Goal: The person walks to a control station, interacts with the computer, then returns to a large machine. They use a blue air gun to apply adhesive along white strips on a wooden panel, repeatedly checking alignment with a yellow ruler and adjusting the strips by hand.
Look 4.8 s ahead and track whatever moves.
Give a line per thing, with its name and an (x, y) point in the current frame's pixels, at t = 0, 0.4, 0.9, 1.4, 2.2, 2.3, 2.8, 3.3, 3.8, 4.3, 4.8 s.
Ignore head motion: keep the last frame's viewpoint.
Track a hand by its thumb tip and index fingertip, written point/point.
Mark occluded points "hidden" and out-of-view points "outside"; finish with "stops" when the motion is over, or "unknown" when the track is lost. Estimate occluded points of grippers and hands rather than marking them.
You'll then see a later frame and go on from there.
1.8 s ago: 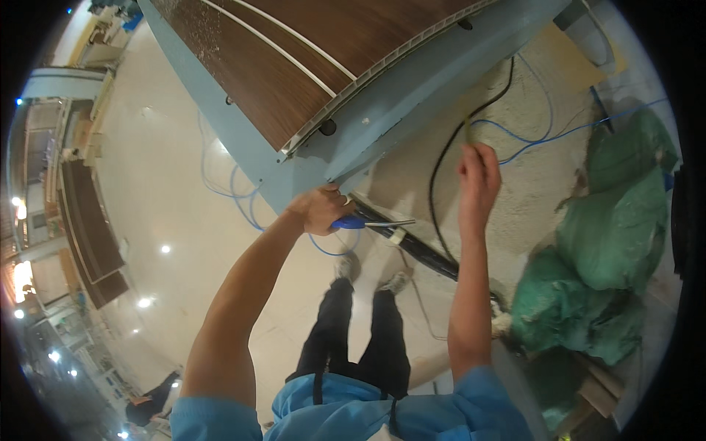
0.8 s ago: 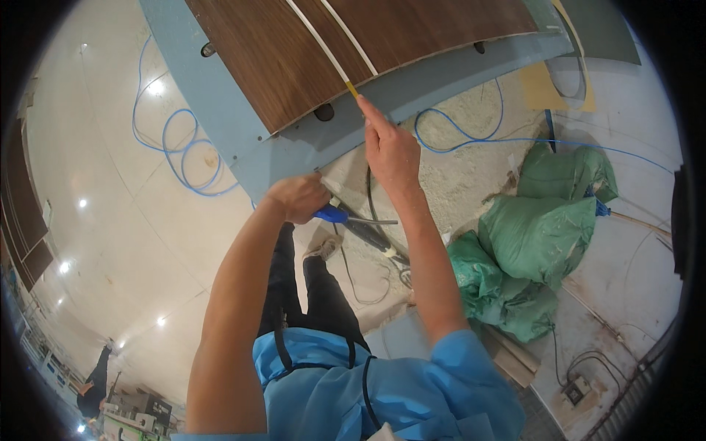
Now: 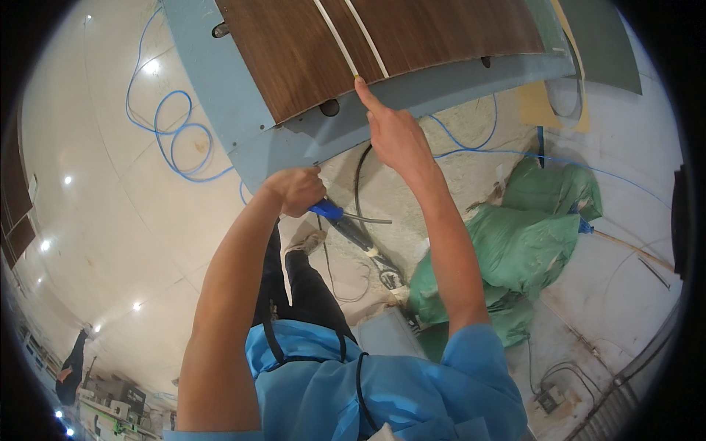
blue air gun: (327, 209) (330, 209) (331, 211) (335, 210) (341, 208) (342, 207) (353, 212) (369, 219) (377, 226) stops
thin yellow ruler strip: (360, 80) (375, 113) (362, 82) (363, 81) (366, 76) (367, 76) (372, 73) (371, 50) (376, 48) (375, 46) (381, 48)
left hand: (303, 203)/(306, 195) (306, 201)/(307, 197) (308, 201)/(309, 197) (308, 203)/(308, 199) (313, 201)/(312, 198) (314, 200)/(313, 198) (325, 203)/(324, 202) (340, 214)/(343, 210) (347, 221)/(349, 221) stops
right hand: (376, 121)/(361, 85) (378, 109)/(361, 85) (370, 80)/(348, 57) (364, 84)/(348, 54) (373, 90)/(353, 55) (374, 90)/(358, 59) (378, 87)/(361, 52) (376, 65)/(361, 28) (380, 58)/(364, 26) (381, 59)/(365, 36) (388, 61)/(374, 40)

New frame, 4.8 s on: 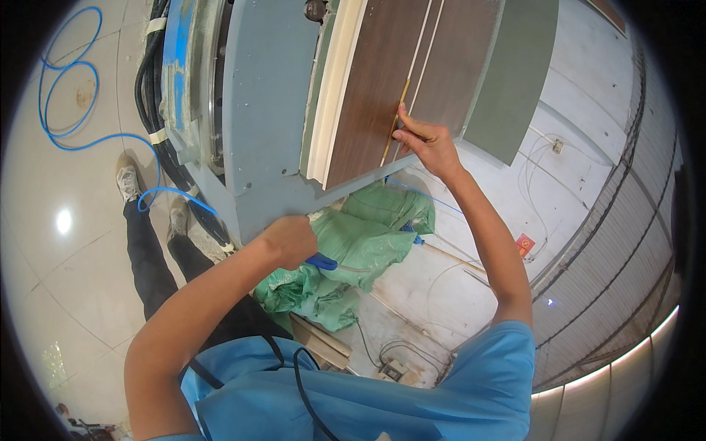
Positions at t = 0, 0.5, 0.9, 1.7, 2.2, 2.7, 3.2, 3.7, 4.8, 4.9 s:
blue air gun: (321, 260) (321, 262) (320, 261) (321, 261) (322, 263) (323, 262) (326, 262) (326, 265) (289, 253) (288, 251)
thin yellow ruler strip: (395, 120) (396, 118) (397, 118) (398, 117) (400, 107) (401, 105) (401, 102) (400, 102) (397, 100) (395, 99)
left hand: (291, 255)/(292, 253) (291, 255)/(291, 252) (288, 255)/(288, 253) (292, 256)/(292, 253) (293, 257)/(292, 255) (293, 256)/(293, 254) (297, 256)/(298, 255) (298, 258)/(299, 256) (273, 245)/(286, 235) (271, 243)/(285, 233)
right hand: (394, 136)/(393, 108) (395, 130)/(394, 106) (391, 133)/(395, 104) (393, 132)/(406, 85) (395, 121)/(409, 73) (397, 120)/(412, 72) (397, 136)/(414, 71) (397, 141)/(416, 72) (376, 128)/(392, 58) (373, 127)/(390, 57)

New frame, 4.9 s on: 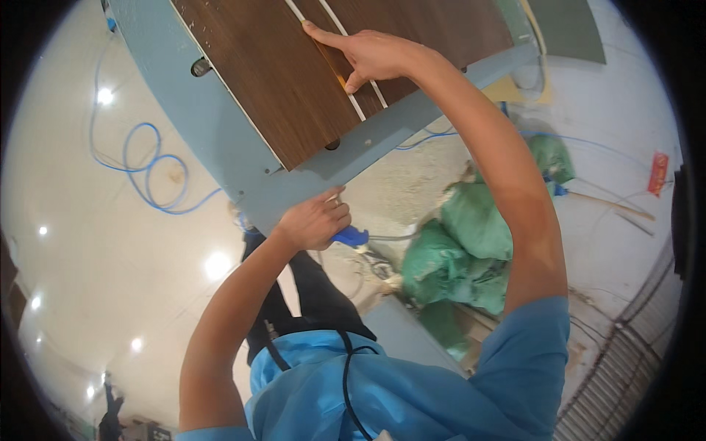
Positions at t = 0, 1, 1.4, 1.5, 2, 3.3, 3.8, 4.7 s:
blue air gun: (351, 236) (334, 223) (335, 222) (335, 222) (338, 223) (362, 240) (322, 270) (296, 280)
thin yellow ruler strip: (328, 58) (315, 54) (316, 54) (316, 54) (314, 53) (359, 72) (310, 37) (302, 25)
left hand: (331, 233)/(342, 220) (317, 223)/(327, 212) (318, 224)/(327, 213) (318, 223)/(326, 214) (322, 219)/(327, 215) (349, 242)/(355, 226) (300, 44)/(286, 3) (308, 30)/(288, 2)
right hand: (353, 90)/(310, 30) (327, 80)/(295, 29) (328, 80)/(296, 29) (330, 83)/(298, 30) (329, 75)/(289, 23) (369, 255)/(374, 228) (320, 270)/(311, 267) (297, 279)/(287, 275)

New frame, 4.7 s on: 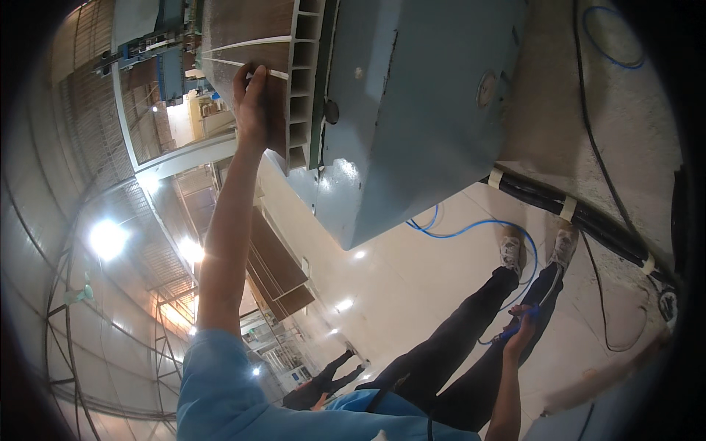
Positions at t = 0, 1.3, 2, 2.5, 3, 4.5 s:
blue air gun: (531, 315) (528, 321) (531, 313) (532, 312) (530, 275) (500, 230)
right hand: (528, 314)/(522, 306) (536, 317)/(526, 308) (535, 309)/(527, 300) (537, 309)/(528, 300) (530, 273)/(523, 266) (498, 229)/(495, 231)

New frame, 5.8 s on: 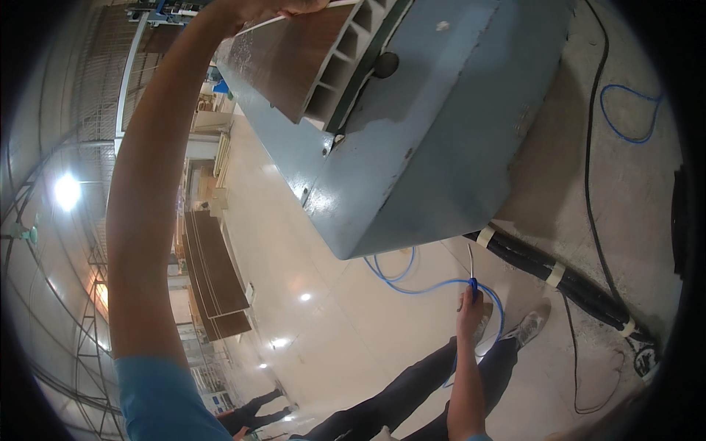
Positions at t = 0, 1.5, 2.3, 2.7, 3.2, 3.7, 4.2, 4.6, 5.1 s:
blue air gun: (473, 289) (469, 297) outside outside outside outside outside outside outside
thin yellow ruler strip: hidden (319, 9) (330, 8) (334, 12) (356, 5) (364, 1) (348, 1) outside outside
left hand: (324, 10)/(298, 10) outside (305, 21)/outside (305, 40)/outside (331, 30)/(344, 6) (344, 22)/(365, 1) (383, 25)/(362, 5) (348, 13)/(366, 12) outside
right hand: (470, 287)/(466, 292) (468, 295)/(465, 301) (368, 14)/outside (379, 14)/outside (411, 9)/outside (418, 16)/outside (422, 7)/outside (428, 10)/outside (418, 11)/outside

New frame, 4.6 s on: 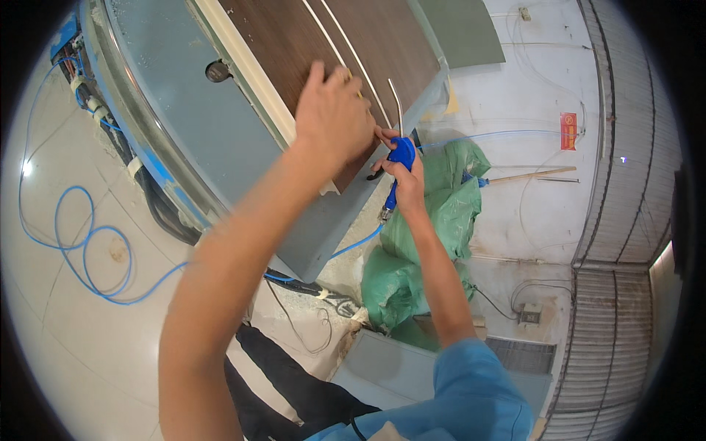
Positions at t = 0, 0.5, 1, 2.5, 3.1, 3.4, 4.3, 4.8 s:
blue air gun: (402, 154) (402, 155) (398, 143) (458, 181) (227, 196) (161, 95) hidden hidden
thin yellow ruler strip: (360, 94) (369, 114) (365, 105) (299, 89) (109, 413) hidden hidden hidden
left hand: (365, 114)/(355, 108) (361, 74)/(352, 56) (371, 66)/(353, 43) (271, 122)/(265, 120) (126, 424)/(126, 422) unknown
right hand: (388, 165)/(385, 134) (388, 164)/(384, 136) (385, 152)/(381, 121) (454, 168)/(447, 175) (215, 155)/(199, 171) (178, 43)/(158, 55) unknown

